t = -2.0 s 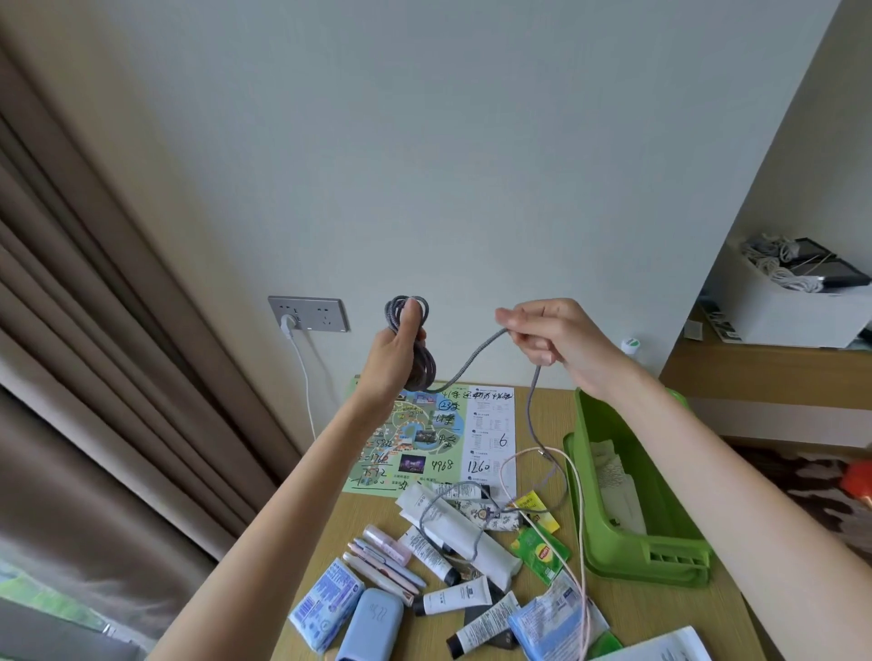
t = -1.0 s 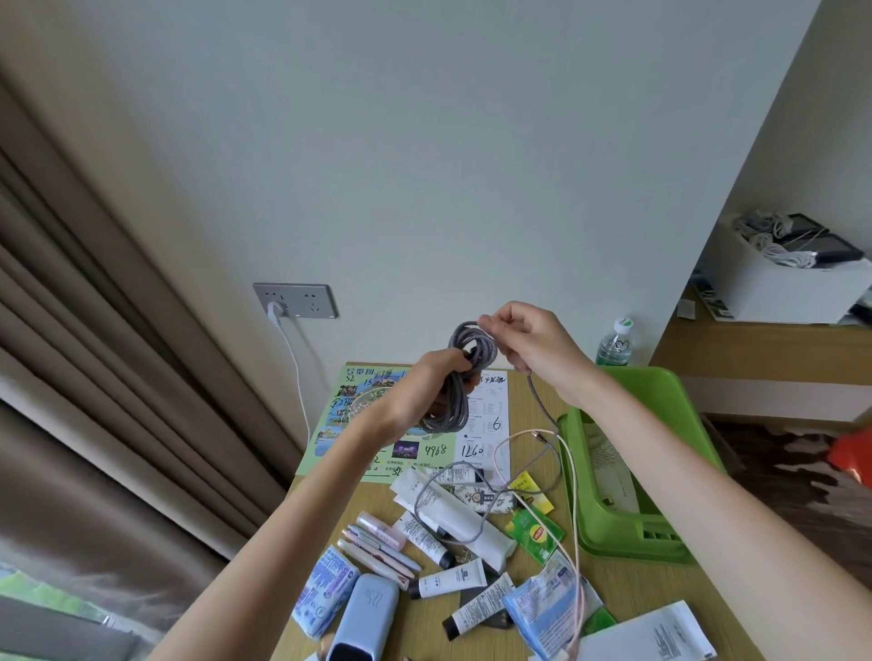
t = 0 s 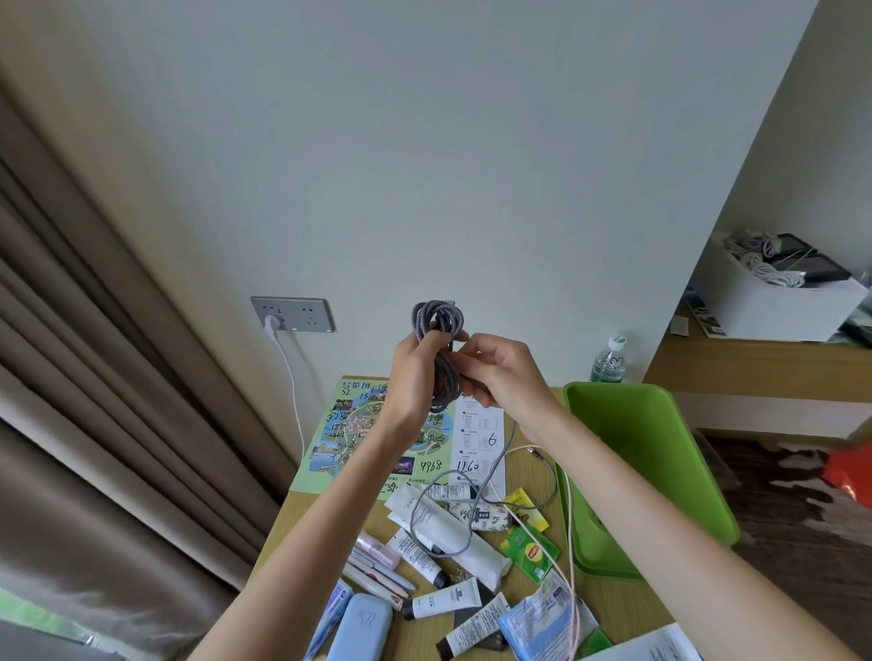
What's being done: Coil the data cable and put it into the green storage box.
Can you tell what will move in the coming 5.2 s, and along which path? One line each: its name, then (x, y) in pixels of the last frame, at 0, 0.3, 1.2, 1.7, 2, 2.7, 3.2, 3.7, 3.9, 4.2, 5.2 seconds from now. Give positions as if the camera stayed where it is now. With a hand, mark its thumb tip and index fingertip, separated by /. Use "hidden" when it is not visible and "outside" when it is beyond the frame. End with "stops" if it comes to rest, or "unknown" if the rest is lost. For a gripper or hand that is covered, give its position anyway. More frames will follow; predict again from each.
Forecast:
gray data cable: (441, 356) (426, 351) (396, 359) (444, 402) (437, 392) (426, 358) (400, 343) (362, 343) (373, 355) (405, 380) (411, 359)
left hand: (447, 334)/(464, 344) (430, 328)/(442, 349) (400, 330)/(407, 353) (470, 384)/(464, 405) (450, 368)/(454, 389) (429, 333)/(455, 337) (399, 318)/(415, 327) (358, 317)/(377, 335) (372, 320)/(388, 344) (440, 356)/(428, 379) (413, 336)/(441, 340)
right hand: (448, 353)/(459, 371) (444, 351)/(452, 372) (466, 325)/(471, 347) (444, 344)/(448, 348) (466, 331)/(475, 347) (435, 358)/(454, 388) (432, 368)/(448, 403) (455, 356)/(467, 374) (460, 340)/(463, 359) (449, 329)/(450, 350) (458, 340)/(462, 380)

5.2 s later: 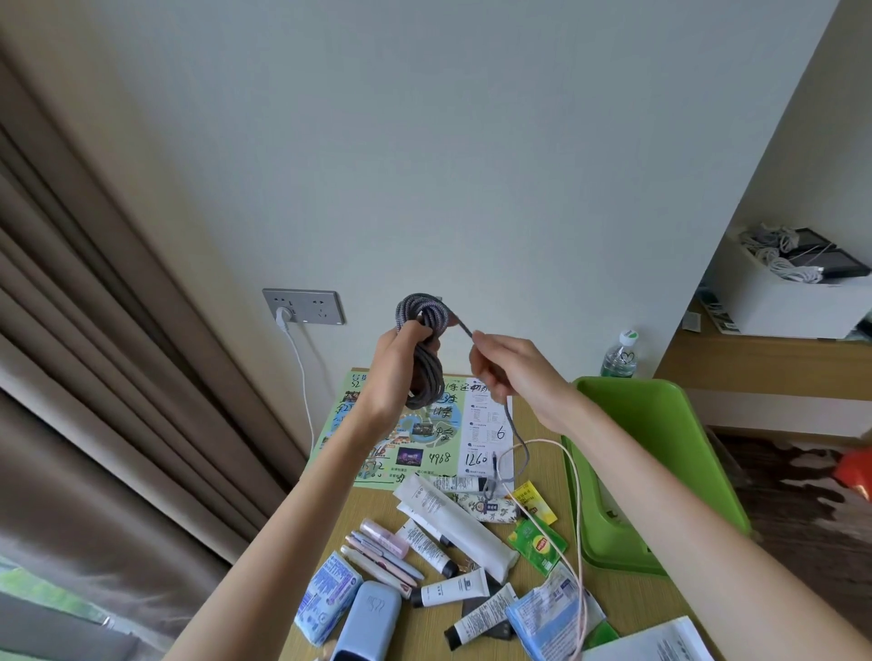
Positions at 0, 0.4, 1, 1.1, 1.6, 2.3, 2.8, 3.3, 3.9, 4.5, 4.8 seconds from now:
gray data cable: (424, 350) (431, 349) (362, 343) (373, 353) (454, 404) (453, 399) (468, 384) (464, 370) (462, 384) (447, 386) (477, 392)
left hand: (427, 328)/(454, 332) (433, 326)/(453, 339) (360, 324)/(374, 333) (372, 331)/(384, 344) (499, 397)/(473, 415) (483, 397)/(464, 405) (493, 377)/(487, 397) (482, 355)/(494, 379) (479, 393)/(489, 394) (443, 413)/(425, 383) (475, 414)/(464, 383)
right hand: (471, 333)/(474, 372) (452, 350)/(468, 394) (497, 331)/(533, 359) (495, 329)/(513, 357) (465, 316)/(469, 349) (469, 371)/(460, 353) (482, 351)/(477, 342) (511, 311)/(507, 329) (477, 376)/(486, 400) (460, 377)/(466, 399) (477, 327)/(477, 349)

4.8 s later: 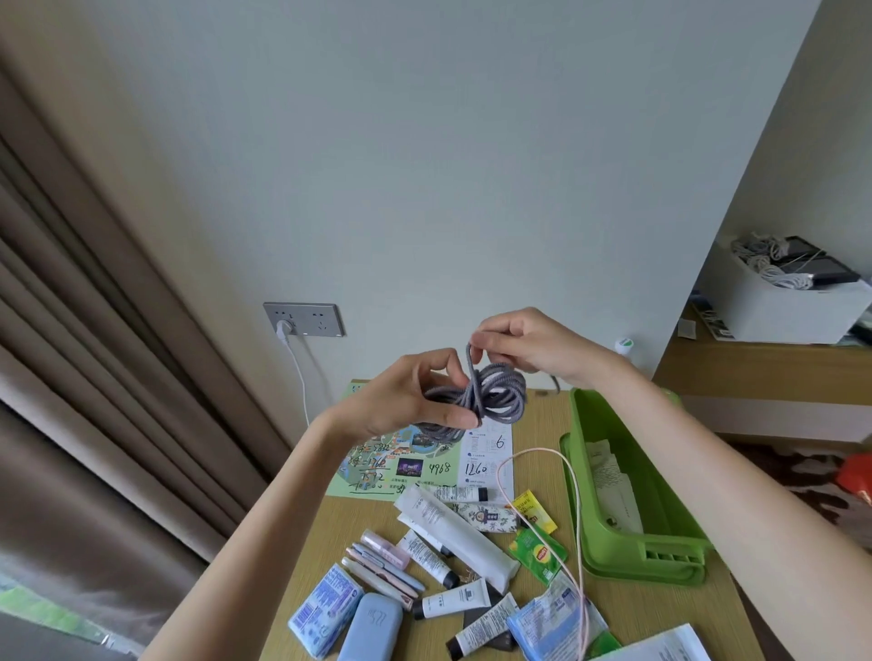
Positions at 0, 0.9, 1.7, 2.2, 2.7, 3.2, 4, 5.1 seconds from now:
gray data cable: (473, 401) (467, 400) (434, 337) (432, 344) (441, 341) (462, 342) (499, 396) (619, 451)
left hand: (472, 423)/(460, 392) (463, 422)/(447, 394) (442, 344)/(429, 327) (440, 349)/(432, 337) (453, 349)/(443, 319) (473, 363)/(466, 329) (514, 410)/(500, 386) (627, 487)/(608, 445)
right hand: (472, 337)/(473, 359) (481, 369)/(484, 384) (485, 362)/(487, 357) (475, 346)/(459, 346) (466, 348)/(471, 356) (481, 344)/(483, 345) (526, 371)/(507, 365) (620, 451)/(613, 442)

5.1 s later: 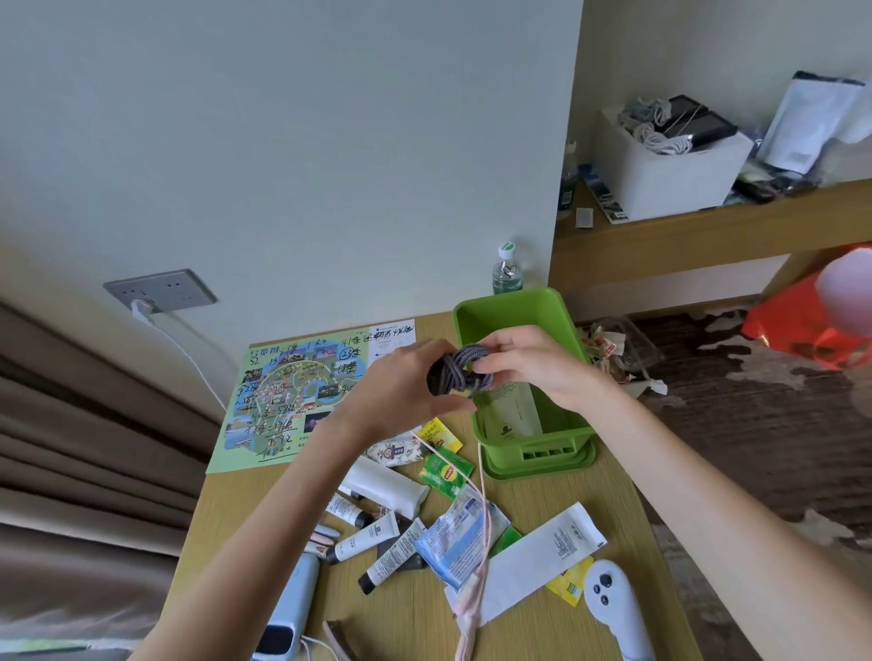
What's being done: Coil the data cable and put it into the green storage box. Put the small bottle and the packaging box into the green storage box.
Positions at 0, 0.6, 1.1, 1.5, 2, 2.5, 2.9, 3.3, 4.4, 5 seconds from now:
gray data cable: (459, 372) (474, 342) (467, 354) (491, 347) (521, 327) (515, 351) (522, 361) (529, 372) stops
small white tube with black cap: (368, 435) (368, 435) (368, 435) (368, 435) (368, 435) (368, 435) (368, 435) (368, 435) (376, 426) (354, 387)
green Lipton tea packet: (446, 472) (446, 472) (446, 472) (446, 472) (446, 472) (446, 472) (446, 472) (446, 472) (437, 438) (436, 397)
left hand: (474, 405)/(457, 366) (480, 342)/(477, 346) (473, 335)/(475, 359) (502, 336)/(481, 339) (462, 330)/(451, 319) (472, 347)/(458, 323) (450, 350)/(447, 333) (375, 435)/(383, 431) (382, 428)/(371, 415) (358, 392)/(356, 394)
right hand: (473, 369)/(467, 360) (507, 349)/(487, 342) (507, 349)/(509, 349) (506, 369)/(496, 325) (524, 334)/(550, 330) (533, 372)/(534, 344) (507, 349)/(507, 333) (413, 406)/(407, 402) (434, 445)/(446, 438) (434, 403)/(442, 404)

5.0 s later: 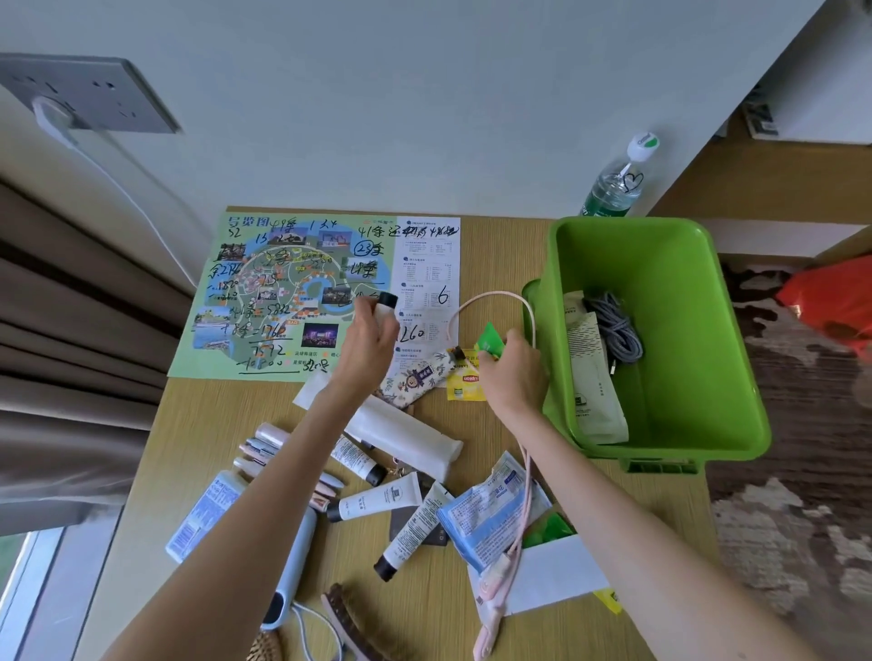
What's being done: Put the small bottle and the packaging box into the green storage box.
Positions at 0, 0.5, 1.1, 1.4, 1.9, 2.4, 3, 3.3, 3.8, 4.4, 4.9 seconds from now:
small white tube with black cap: (381, 308) (423, 347) (366, 347) (334, 347) (381, 348) (354, 325) (393, 262) (485, 278) (623, 314) (664, 398) (665, 394)
patterned hand cream tube: (418, 379) (434, 362) (343, 342) (355, 373) (406, 348) (379, 328) (410, 292) (485, 310) (626, 313) (641, 351) (637, 374)
green Lipton tea packet: (490, 342) (492, 342) (441, 375) (461, 366) (466, 359) (475, 337) (496, 277) (659, 317) (648, 393) (648, 393) hidden
yellow Lipton tea packet: (466, 377) (466, 377) (447, 353) (457, 354) (446, 387) (409, 356) (452, 288) (633, 336) (643, 411) (643, 411) hidden
left hand: (386, 315)/(383, 319) (446, 368)/(413, 353) (368, 331)/(360, 335) (381, 369)/(368, 364) (417, 376)/(401, 365) (375, 355)/(362, 339) (446, 293)/(432, 282) (528, 297)/(503, 293) (656, 309)/(613, 284) (638, 371)/(613, 347) (567, 308)/(573, 300)
right hand: (484, 348)/(495, 352) (485, 351)/(495, 353) (439, 383)/(447, 371) (468, 370)/(467, 353) (464, 370)/(469, 369) (466, 330)/(470, 334) (488, 272)/(519, 237) (676, 309)/(695, 306) (734, 326)/(758, 297) (741, 343)/(741, 321) (723, 367)/(738, 336)

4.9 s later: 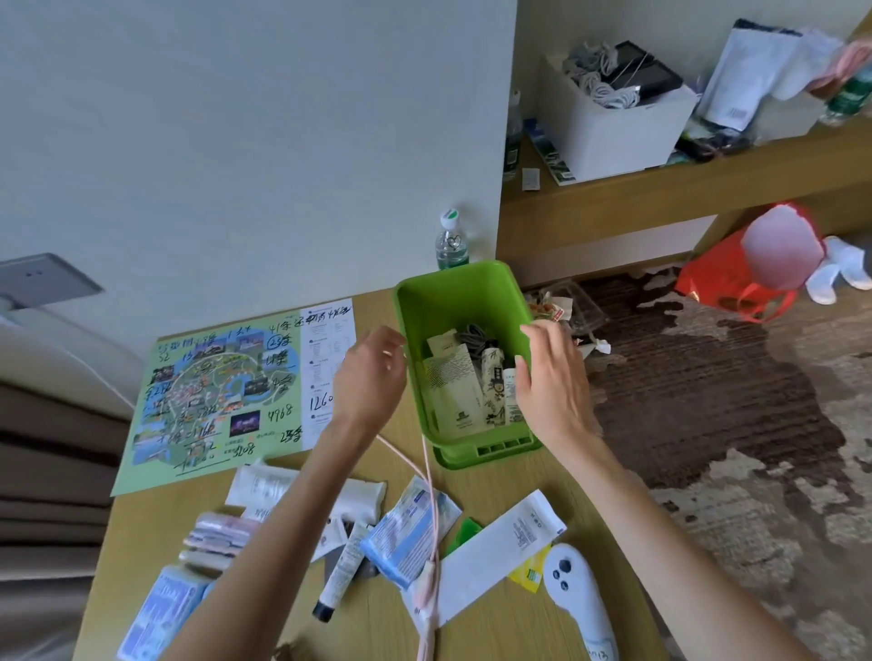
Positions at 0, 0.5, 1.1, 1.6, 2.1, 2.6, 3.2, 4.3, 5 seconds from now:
long white flat package: (486, 557) (486, 557) (482, 557) (531, 527) (511, 562) (502, 563) (557, 551) (519, 398) (453, 382)
text-printed tube with black cap: (345, 570) (345, 570) (352, 556) (324, 545) (319, 546) (357, 547) (474, 531) (397, 420) (365, 371)
plain white tube with black cap: (331, 538) (322, 543) (312, 548) (316, 530) (320, 526) (355, 501) (470, 508) (391, 370) (355, 342)
green Lipton tea packet: (463, 534) (463, 534) (463, 534) (463, 534) (463, 534) (463, 534) (479, 551) (437, 416) (401, 363)
yellow Lipton tea packet: (530, 570) (530, 570) (530, 570) (530, 570) (506, 572) (482, 574) (524, 556) (481, 403) hidden
left hand: (394, 345)/(402, 339) (334, 556)/(344, 549) (351, 586)/(332, 566) (310, 571)/(293, 559) (323, 564)/(295, 558) (371, 528)/(366, 546) (467, 549)/(451, 520) (435, 420)/(414, 411) (386, 353)/(375, 355)
right hand: (521, 357)/(525, 332) (448, 542)/(429, 531) (462, 574)/(447, 553) (496, 520)/(488, 526) (483, 543)/(494, 534) (492, 547)/(494, 543) (534, 526)/(538, 509) (515, 367)/(505, 347) (446, 341)/(452, 333)

